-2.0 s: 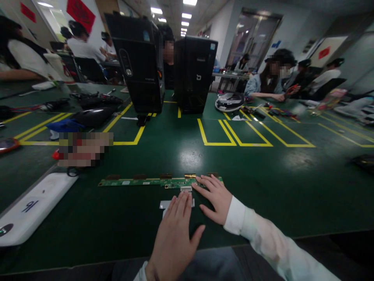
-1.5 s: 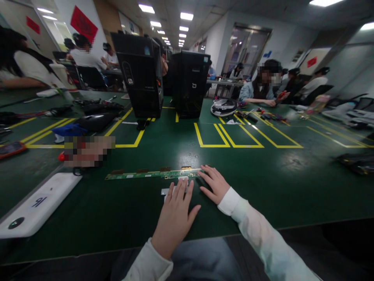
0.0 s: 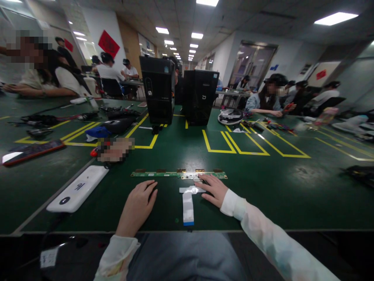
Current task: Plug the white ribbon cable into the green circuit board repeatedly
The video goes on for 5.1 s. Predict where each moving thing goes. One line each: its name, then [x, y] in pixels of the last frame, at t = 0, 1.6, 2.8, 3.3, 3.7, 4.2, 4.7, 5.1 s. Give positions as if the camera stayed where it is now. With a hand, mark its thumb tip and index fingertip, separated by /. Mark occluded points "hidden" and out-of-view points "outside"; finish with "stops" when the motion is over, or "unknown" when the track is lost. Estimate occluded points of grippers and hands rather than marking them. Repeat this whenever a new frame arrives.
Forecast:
white ribbon cable: [188, 199] [271, 166] [261, 165] [203, 166] [171, 195] stops
long green circuit board: [179, 174] [285, 165] [289, 168] [289, 168] [289, 168] [289, 168] [291, 170] [279, 165]
right hand: [202, 196]/[195, 184] [281, 171]/[284, 173] [269, 171]/[272, 169] [215, 167]/[213, 162] [187, 192]/[180, 181] [237, 170]/[241, 162] [294, 185]/[306, 184] [291, 186]/[297, 183]

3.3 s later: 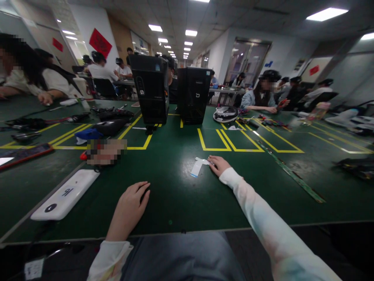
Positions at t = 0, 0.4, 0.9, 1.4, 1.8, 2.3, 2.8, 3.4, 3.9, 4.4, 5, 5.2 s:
white ribbon cable: [198, 165] [165, 196] [165, 196] [165, 196] [165, 196] [165, 196] [165, 196] [165, 196] [165, 196] [165, 196] [171, 187] [168, 188]
long green circuit board: [282, 164] [282, 164] [282, 164] [284, 165] [273, 161] [254, 169] [248, 169] [197, 163] [170, 165] [167, 167] [163, 171] [162, 172]
left hand: [150, 191]/[150, 184] [149, 191]/[149, 182] [149, 191]/[150, 183] [150, 192]/[150, 184] [149, 191]/[150, 184] [149, 192]/[149, 184] [150, 192]/[149, 184] [149, 192]/[149, 184] [150, 191]/[150, 184] [151, 191]/[151, 183] [182, 192]/[184, 183] [184, 193]/[186, 184]
right hand: [210, 165]/[208, 160] [181, 192]/[173, 182] [232, 167]/[236, 159] [288, 180]/[299, 179] [285, 182]/[291, 179] [295, 186]/[296, 181] [281, 178]/[281, 174] [226, 167]/[227, 162] [203, 174]/[203, 166] [192, 179]/[190, 169] [191, 184]/[186, 173] [191, 184]/[186, 173]

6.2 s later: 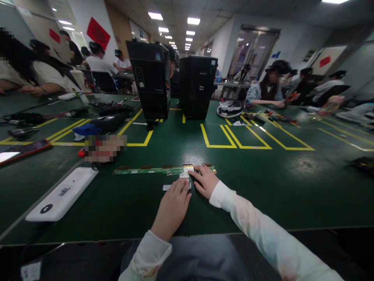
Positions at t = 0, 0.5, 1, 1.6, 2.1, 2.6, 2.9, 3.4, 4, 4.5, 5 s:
white ribbon cable: [171, 187] [170, 188] [171, 188] [170, 187] [170, 193] [171, 194] [171, 193] [169, 193] [169, 196] [169, 195] [170, 191]
left hand: [190, 194]/[190, 183] [189, 192]/[190, 182] [189, 192]/[190, 182] [188, 191]/[191, 182] [188, 200]/[190, 187] [189, 203]/[191, 187] [188, 203]/[190, 186] [188, 203]/[188, 187] [193, 201]/[189, 185] [189, 201]/[190, 186] [188, 198]/[190, 185]
right hand: [194, 182]/[188, 172] [194, 182]/[188, 172] [194, 183]/[188, 172] [194, 183]/[188, 172] [196, 190]/[189, 177] stops

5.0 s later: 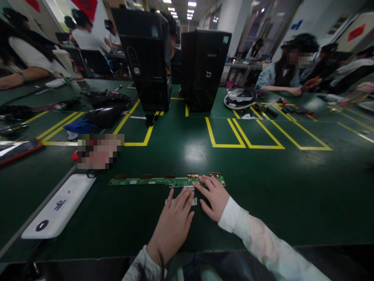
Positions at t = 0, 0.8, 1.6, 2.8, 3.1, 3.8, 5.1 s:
white ribbon cable: [174, 201] [173, 204] [174, 203] [175, 211] [174, 216] [206, 220] [310, 201]
long green circuit board: [167, 181] [170, 176] [168, 167] [167, 175] [162, 188] [196, 208] [306, 179]
left hand: [193, 211]/[196, 195] [198, 216]/[195, 197] [197, 218]/[196, 193] [167, 201]/[171, 190] [158, 201]/[162, 194] stops
right hand: [202, 200]/[193, 183] [202, 202]/[197, 185] [202, 196]/[192, 181] [200, 196]/[194, 180] [191, 205]/[185, 189] [219, 205]/[212, 192] [327, 202]/[318, 193]

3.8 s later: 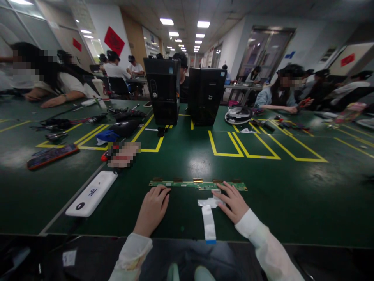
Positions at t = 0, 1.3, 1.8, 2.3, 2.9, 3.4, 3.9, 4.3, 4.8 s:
white ribbon cable: [207, 213] [305, 206] [307, 196] [297, 182] [273, 176] [211, 172] [180, 195] stops
long green circuit board: [198, 185] [292, 181] [304, 177] [308, 174] [314, 183] [314, 183] [314, 183] [314, 183] [311, 179]
right hand: [219, 203]/[213, 192] [321, 207]/[314, 201] [336, 217]/[321, 210] [308, 191]/[322, 192] [281, 182]/[286, 179] [221, 174]/[220, 166] [192, 195]/[189, 181] [199, 192]/[198, 175] [295, 179]/[311, 184]

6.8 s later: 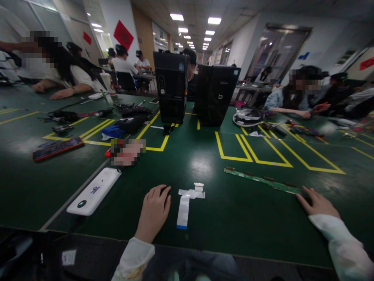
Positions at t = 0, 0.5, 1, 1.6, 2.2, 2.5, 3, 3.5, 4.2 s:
long green circuit board: [266, 181] [226, 174] [188, 177] stops
left hand: [168, 196]/[170, 187] [168, 196]/[170, 188] [168, 196]/[170, 187] [179, 199]/[182, 189] [202, 207]/[204, 194] [204, 207]/[205, 194] [206, 207]/[206, 193] [203, 206]/[206, 193] [204, 204]/[206, 192]
right hand: [298, 195]/[304, 190] [254, 181]/[256, 175] [220, 187]/[221, 176] [208, 193]/[208, 178] [206, 198]/[204, 183] stops

